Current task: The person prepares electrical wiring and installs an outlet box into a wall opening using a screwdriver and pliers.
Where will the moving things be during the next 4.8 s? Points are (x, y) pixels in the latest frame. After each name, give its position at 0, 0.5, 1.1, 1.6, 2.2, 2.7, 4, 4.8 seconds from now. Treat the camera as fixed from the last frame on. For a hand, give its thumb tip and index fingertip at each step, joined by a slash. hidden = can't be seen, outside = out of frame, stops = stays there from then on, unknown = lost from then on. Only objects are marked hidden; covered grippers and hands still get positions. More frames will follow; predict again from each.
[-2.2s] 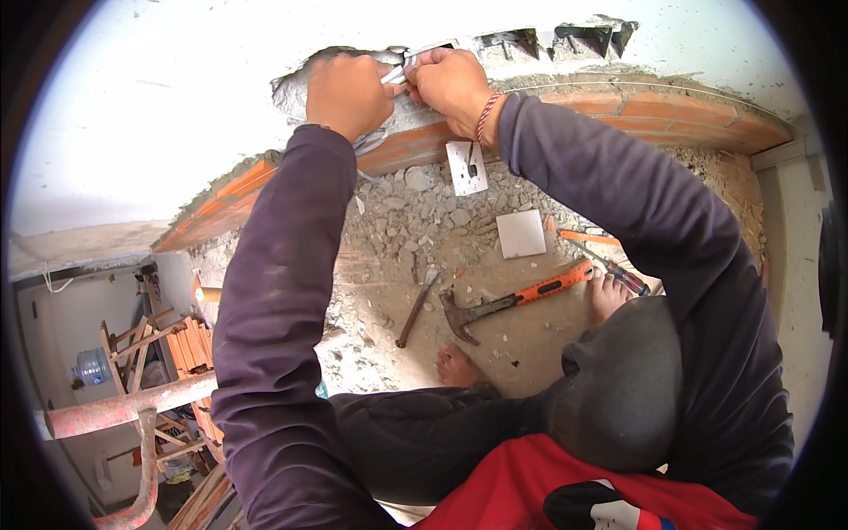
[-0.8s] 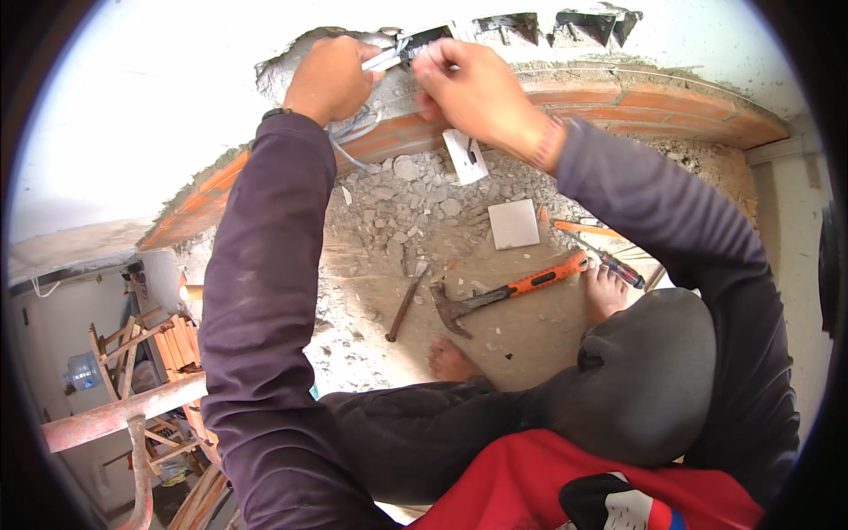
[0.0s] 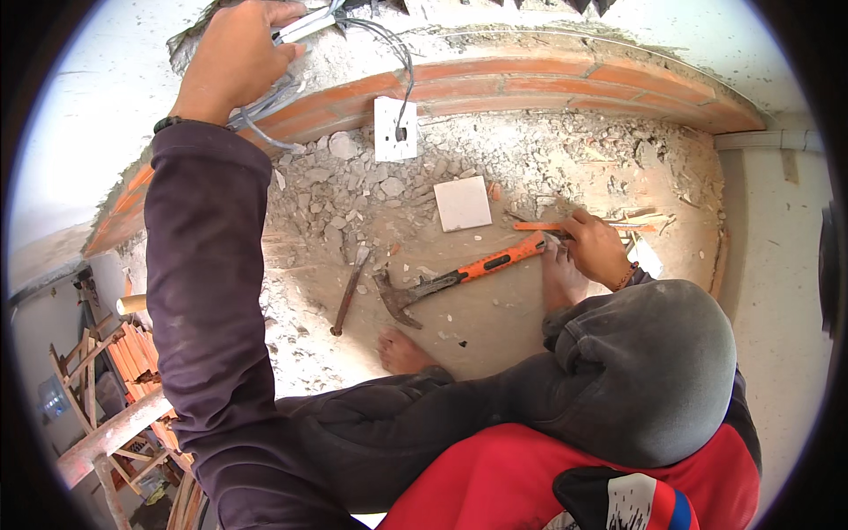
red and black screwdriver: (563, 236) (564, 233) (411, 85) (392, 95) (383, 73) (395, 69) (375, 80) (346, 117)
left hand: (290, 44)/(297, 7) (286, 40)/(304, 10) (298, 38)/(302, 12) (304, 40)/(305, 16) (302, 39)/(302, 13) (300, 40)/(310, 13) (332, 53)/(366, 65) (319, 49)/(340, 51)
right hand: (568, 243)/(566, 233) (573, 251)/(569, 232) (428, 111)/(403, 88) (394, 92)/(370, 83) (382, 99)/(374, 99) (394, 93)/(393, 93) (360, 103)/(370, 109) (345, 7)/(332, 19)

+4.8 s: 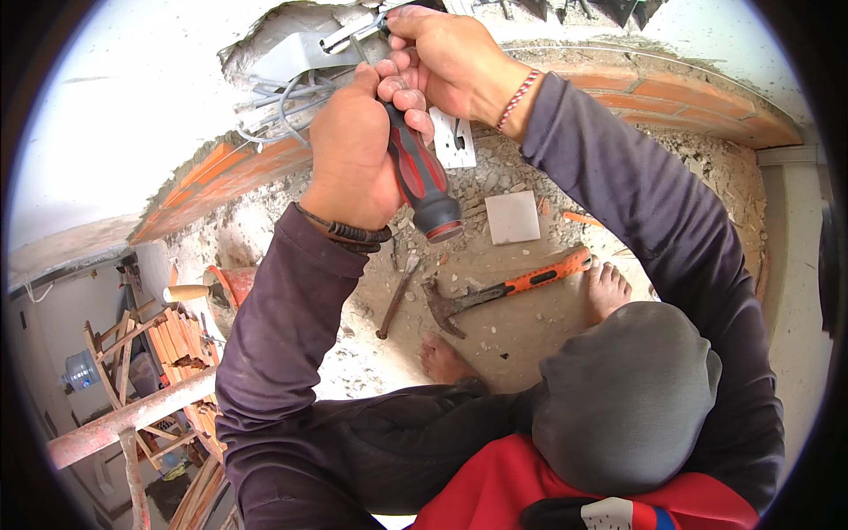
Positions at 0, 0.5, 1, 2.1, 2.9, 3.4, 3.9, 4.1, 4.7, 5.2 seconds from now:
red and black screwdriver: (401, 139) (407, 130) (421, 132) (458, 112) (428, 121) (392, 113) (386, 124) (392, 124) stops
white outlet plate with grey wires: (348, 34) (348, 35) (351, 34) (378, 20) (371, 22) (360, 27) (358, 29) (365, 26) (363, 21) (356, 21)
left hand: (372, 64)/(392, 67) (383, 60)/(390, 58) (391, 66)/(397, 59) (406, 54)/(408, 53) (390, 55)/(398, 60) (377, 57)/(372, 53) (373, 54)/(371, 55) (374, 54)/(373, 52) (373, 49)/(367, 56) (383, 51)/(378, 52)
right hand: (394, 22)/(382, 34) (383, 22)/(379, 36) (384, 18)/(390, 45) (396, 15)/(412, 29) (381, 17)/(403, 31) (372, 23)/(408, 27) (376, 26)/(397, 27) (396, 32)/(401, 20) (368, 30)/(398, 25) (366, 26)/(397, 31)

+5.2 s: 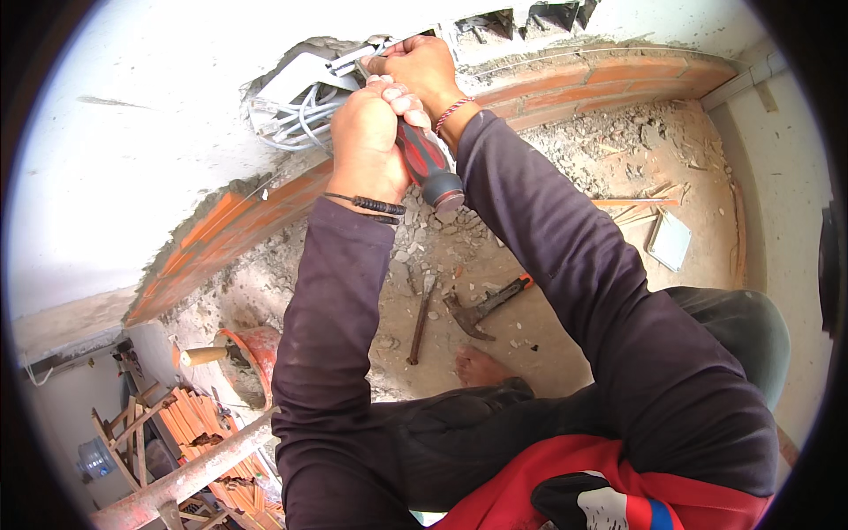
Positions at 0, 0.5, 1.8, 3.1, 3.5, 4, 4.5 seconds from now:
red and black screwdriver: (411, 139) (398, 140) (401, 147) (434, 121) (440, 126) (449, 129) (456, 128)
left hand: (392, 81)/(392, 80) (374, 81)/(388, 83) (375, 88)/(384, 88) (341, 86)/(333, 55) (347, 85)/(341, 58) (349, 78)/(339, 56) (342, 79)/(339, 60)
right hand: (360, 64)/(386, 67) (372, 57)/(374, 66) (357, 61)/(379, 66) (440, 142)/(429, 121) (445, 146)/(429, 117) (456, 147)/(440, 126) (468, 150)/(450, 124)

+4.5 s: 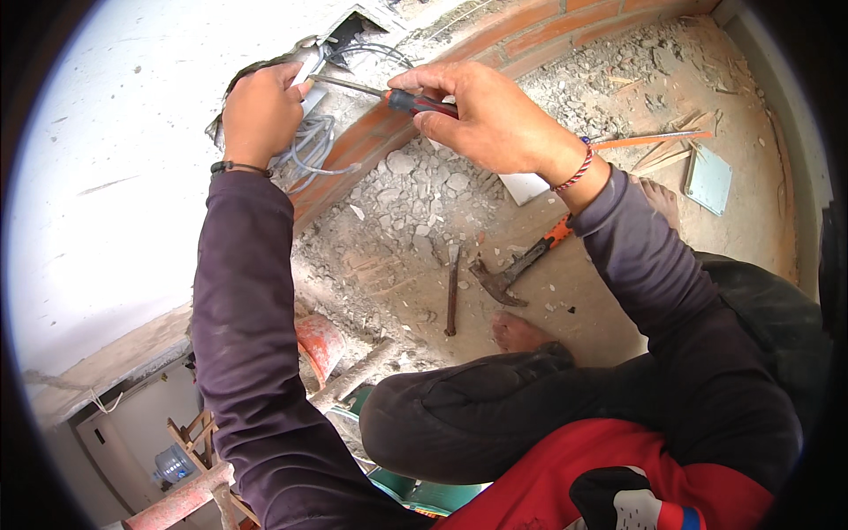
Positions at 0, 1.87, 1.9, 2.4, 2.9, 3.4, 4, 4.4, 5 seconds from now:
red and black screwdriver: (409, 102) (413, 99) (413, 99) (421, 99) (407, 111) (407, 111) (425, 81) (408, 75) (390, 83)
left hand: (304, 84)/(297, 66) (305, 102)/(309, 53) (305, 102)/(310, 52) (308, 101)/(302, 55) (313, 101)/(292, 64) (316, 97)/(296, 61) (316, 97)/(295, 60) (311, 98)/(296, 59) (320, 98)/(297, 60)
right hand: (426, 122)/(404, 99) (423, 110)/(395, 93) (424, 110)/(396, 92) (433, 112)/(409, 90) (416, 126)/(404, 114) (411, 123)/(401, 111) (416, 71)/(394, 80) (416, 78)/(408, 80) (399, 98)/(391, 88)

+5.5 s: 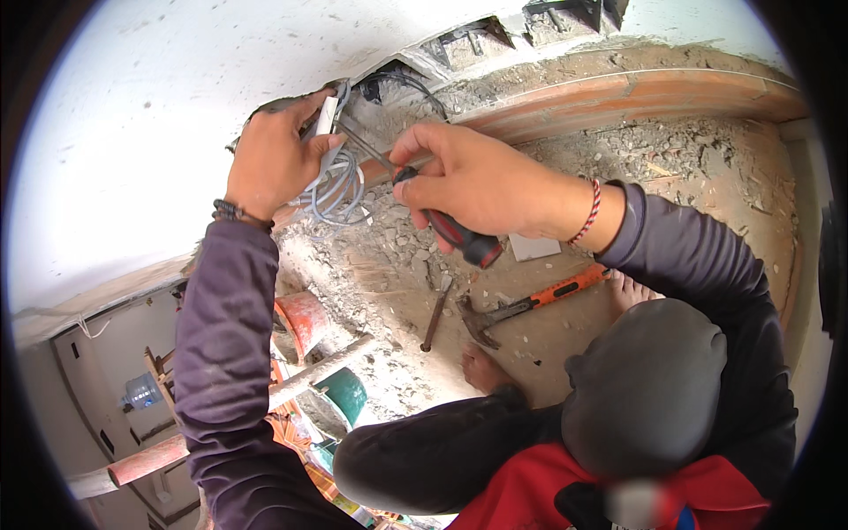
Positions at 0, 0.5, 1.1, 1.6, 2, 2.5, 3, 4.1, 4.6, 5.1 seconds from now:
red and black screwdriver: (413, 185) (395, 193) (372, 206) (339, 225) (333, 221) (336, 216) (340, 220) (338, 220) (363, 204) (393, 196)
white outlet plate with grey wires: (326, 117) (321, 118) (326, 100) (326, 100) (326, 100) (326, 100) (326, 100) (326, 100) (318, 103) (322, 97)
white socket plate with black wires: (461, 161) (461, 161) (461, 161) hidden hidden hidden (454, 191) (435, 179) (429, 181) (393, 196)
left hand: (335, 137)/(328, 92) (323, 144)/(309, 109) (332, 175)/(365, 178) (316, 167)/(335, 182) (315, 164)/(334, 175) (316, 156)/(333, 168) (316, 160)/(336, 175) (314, 162)/(339, 177) (326, 151)/(353, 164) (351, 145)/(383, 161)
right hand: (400, 195)/(402, 179) (384, 201)/(388, 196) (364, 203)/(357, 178) (380, 133)/(375, 107) (345, 113)/(341, 108) (344, 123)/(339, 107) (365, 117)/(362, 103) (364, 109)/(374, 116) (356, 99)/(347, 110) (357, 87)/(361, 95)

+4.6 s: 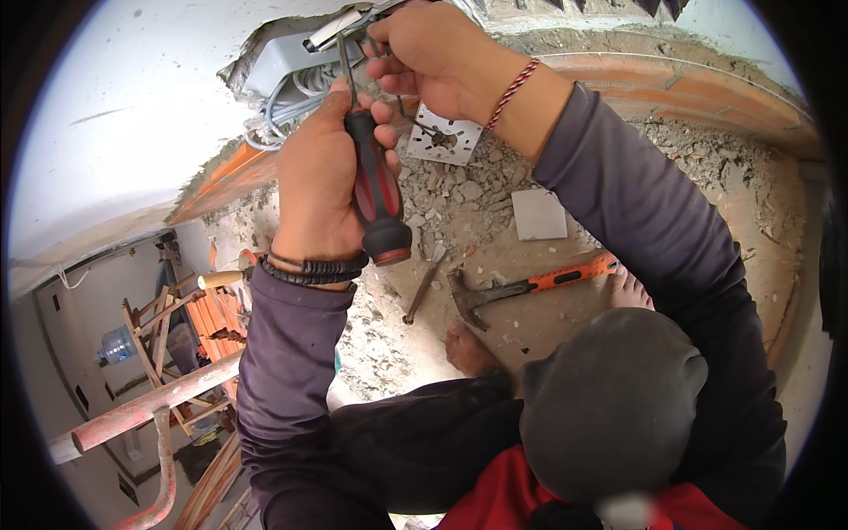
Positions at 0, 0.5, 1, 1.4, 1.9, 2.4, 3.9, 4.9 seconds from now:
red and black screwdriver: (367, 148) (404, 144) (452, 165) (462, 167) (415, 151) (373, 134) (350, 138) (360, 165)
white outlet plate with grey wires: (334, 29) (338, 30) (349, 20) (356, 16) (353, 17) (359, 13) (339, 28) (340, 26)
white socket plate with black wires: (444, 136) (400, 148) (359, 161) (359, 161) hidden hidden hidden hidden
left hand: (334, 84)/(362, 102) (365, 79)/(398, 102) (381, 77)/(420, 93) (392, 72)/(426, 86) (362, 78)/(395, 95) (343, 83)/(372, 102) (334, 75)/(357, 91) (356, 118)/(368, 117)
right hand: (377, 35)/(364, 46) (378, 26)/(381, 35) outside/(388, 14) outside/(393, 9) outside/(396, 20) (388, 7)/(414, 17) (369, 17)/(390, 34) (375, 33)/(380, 35)

